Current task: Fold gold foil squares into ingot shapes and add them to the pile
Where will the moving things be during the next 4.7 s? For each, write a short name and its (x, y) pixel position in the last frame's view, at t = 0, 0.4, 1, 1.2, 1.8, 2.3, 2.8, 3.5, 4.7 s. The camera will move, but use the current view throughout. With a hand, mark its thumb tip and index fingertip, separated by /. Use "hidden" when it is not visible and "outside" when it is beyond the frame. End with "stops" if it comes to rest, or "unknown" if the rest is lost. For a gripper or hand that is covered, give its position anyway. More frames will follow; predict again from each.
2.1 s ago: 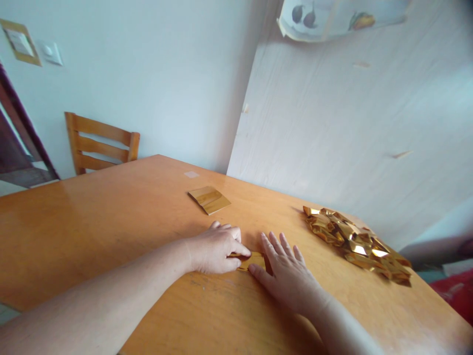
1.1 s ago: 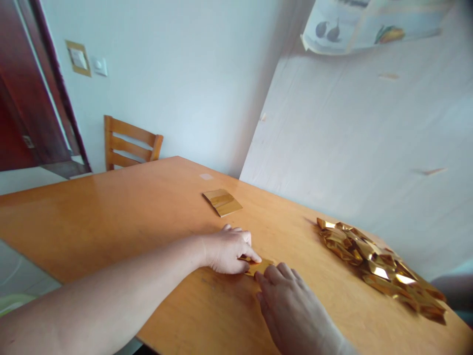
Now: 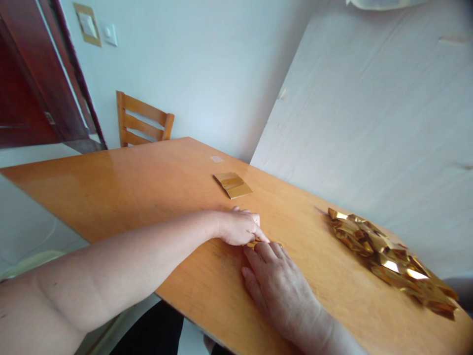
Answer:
left hand: (254, 238)/(269, 246) (254, 238)/(268, 247) (253, 237)/(269, 247) (251, 237)/(268, 247) (252, 237)/(267, 248) (254, 241)/(268, 247) (251, 248)/(270, 247) (250, 246)/(271, 247) (246, 235)/(248, 233)
right hand: (249, 268)/(243, 256) (243, 272)/(239, 245) (249, 268)/(243, 249) (249, 273)/(242, 254) (249, 272)/(241, 246) (272, 262)/(264, 265) (280, 273)/(273, 276) (297, 252)/(302, 269) (282, 245)/(280, 248)

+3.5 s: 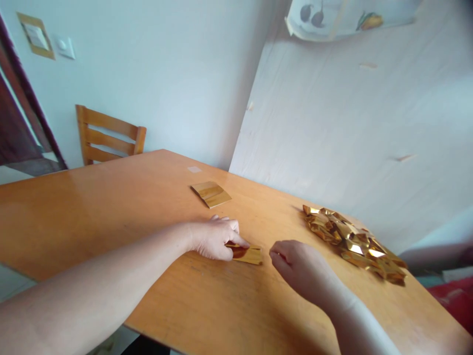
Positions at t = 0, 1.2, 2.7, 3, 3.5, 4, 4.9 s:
folded gold foil sheet: (246, 254) (239, 252) (246, 251) (248, 247) (250, 243) (257, 242) (252, 247)
left hand: (231, 255)/(251, 252) (227, 243)/(229, 242) (244, 240)/(242, 247) (244, 237)/(240, 244) (246, 233)/(240, 241) (238, 233)/(236, 241) (238, 239)/(239, 243)
right hand: (275, 253)/(281, 269) (262, 248)/(261, 252) (256, 245)/(254, 250) (260, 241)/(260, 248) (263, 234)/(261, 242) (273, 231)/(274, 241) (266, 233)/(265, 244)

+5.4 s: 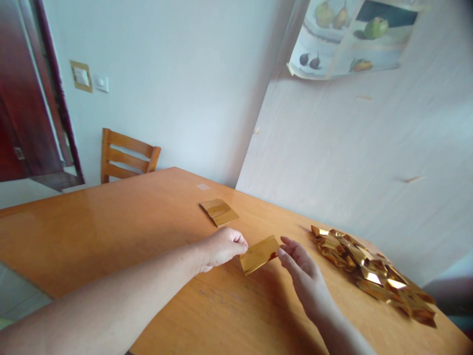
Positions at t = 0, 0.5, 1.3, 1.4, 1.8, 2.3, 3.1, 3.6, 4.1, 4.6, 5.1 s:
folded gold foil sheet: (259, 254) (259, 271) (259, 275) (258, 275) (257, 276) (256, 278) (250, 278) (250, 276) stops
left hand: (248, 251)/(247, 254) (247, 263)/(247, 266) (242, 269)/(248, 263) (241, 268)/(247, 262) (240, 268)/(245, 268) (240, 268)/(241, 268) (247, 273)/(242, 269) (244, 275)/(242, 271) (240, 274)/(242, 272) (237, 271)/(242, 271) (237, 271)/(242, 271)
right hand: (280, 250)/(279, 239) (274, 258)/(276, 242) (275, 262)/(277, 247) (274, 262)/(276, 247) (274, 265)/(273, 248) (274, 267)/(272, 248) (258, 291)/(256, 292) (261, 289)/(253, 292) (249, 290)/(248, 297) (253, 282)/(250, 290) (258, 280)/(257, 287)

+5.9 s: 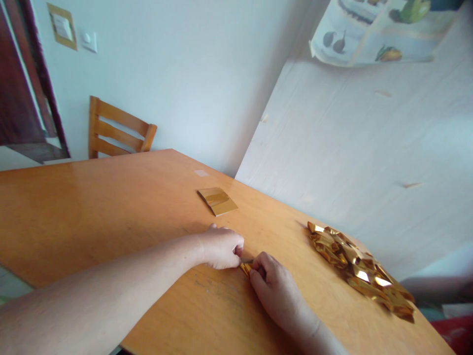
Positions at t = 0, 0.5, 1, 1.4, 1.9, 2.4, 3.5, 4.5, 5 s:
folded gold foil sheet: (247, 266) (247, 267) (248, 267) (248, 268) (248, 269) (250, 269) (256, 271) stops
left hand: (239, 262)/(238, 261) (238, 261)/(237, 261) (244, 262)/(238, 261) (242, 264)/(238, 260) (243, 262)/(239, 260) (248, 264)/(238, 259) (249, 265)/(238, 260) (252, 269)/(239, 259) (244, 261)/(238, 261)
right hand: (257, 273)/(255, 277) (259, 272)/(255, 275) (259, 271)/(256, 275) (258, 271)/(256, 272) (259, 272)/(253, 275) (258, 272)/(252, 273) (264, 298)/(256, 306) (265, 303)/(258, 306) (265, 302)/(260, 309)

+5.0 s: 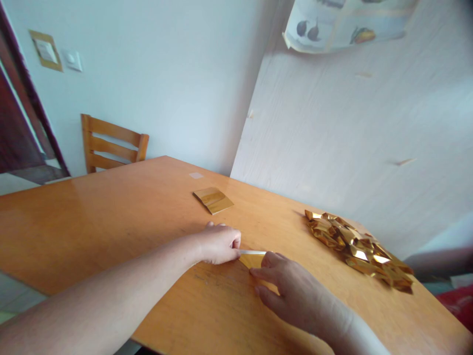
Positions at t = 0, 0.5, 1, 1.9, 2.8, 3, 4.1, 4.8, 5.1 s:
folded gold foil sheet: (253, 259) (255, 259) (256, 260) (251, 255) (250, 245) (254, 236) (255, 260) (251, 263) (250, 265)
left hand: (241, 254)/(236, 254) (252, 260)/(237, 251) (245, 257)/(238, 249) (244, 258)/(255, 251) (243, 245)/(246, 240) (248, 238)/(249, 231) (249, 243)/(249, 245) (246, 241)/(250, 244) (246, 239)/(248, 245)
right hand: (262, 288)/(258, 295) (262, 289)/(258, 293) (282, 251)/(280, 257) (265, 252)/(266, 255) (268, 236)/(270, 234) (269, 232)/(265, 241) (257, 244)/(254, 249) (260, 251)/(250, 245) (260, 256)/(247, 247)

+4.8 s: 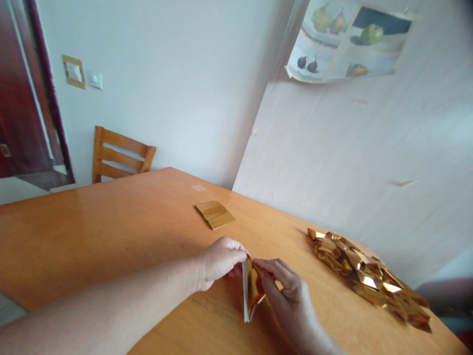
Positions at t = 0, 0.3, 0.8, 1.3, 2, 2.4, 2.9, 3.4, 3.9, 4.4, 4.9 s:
folded gold foil sheet: (253, 288) (251, 289) (251, 291) (254, 294) (253, 295) (253, 295) (253, 293) (254, 296) (253, 294) (255, 296) (254, 297)
left hand: (248, 262)/(252, 266) (248, 260)/(250, 266) (256, 258)/(249, 266) (256, 260)/(249, 268) (254, 263)/(250, 268) (253, 263)/(249, 268) (253, 261)/(249, 266) (254, 270)/(251, 269) (253, 259)/(250, 268) (256, 267)/(251, 271) (255, 268)/(251, 270)
right hand: (263, 273)/(251, 267) (262, 279)/(249, 269) (261, 282)/(245, 270) (258, 267)/(260, 288) (255, 270)/(256, 288) (256, 271)/(257, 288) (255, 271)/(259, 288) stops

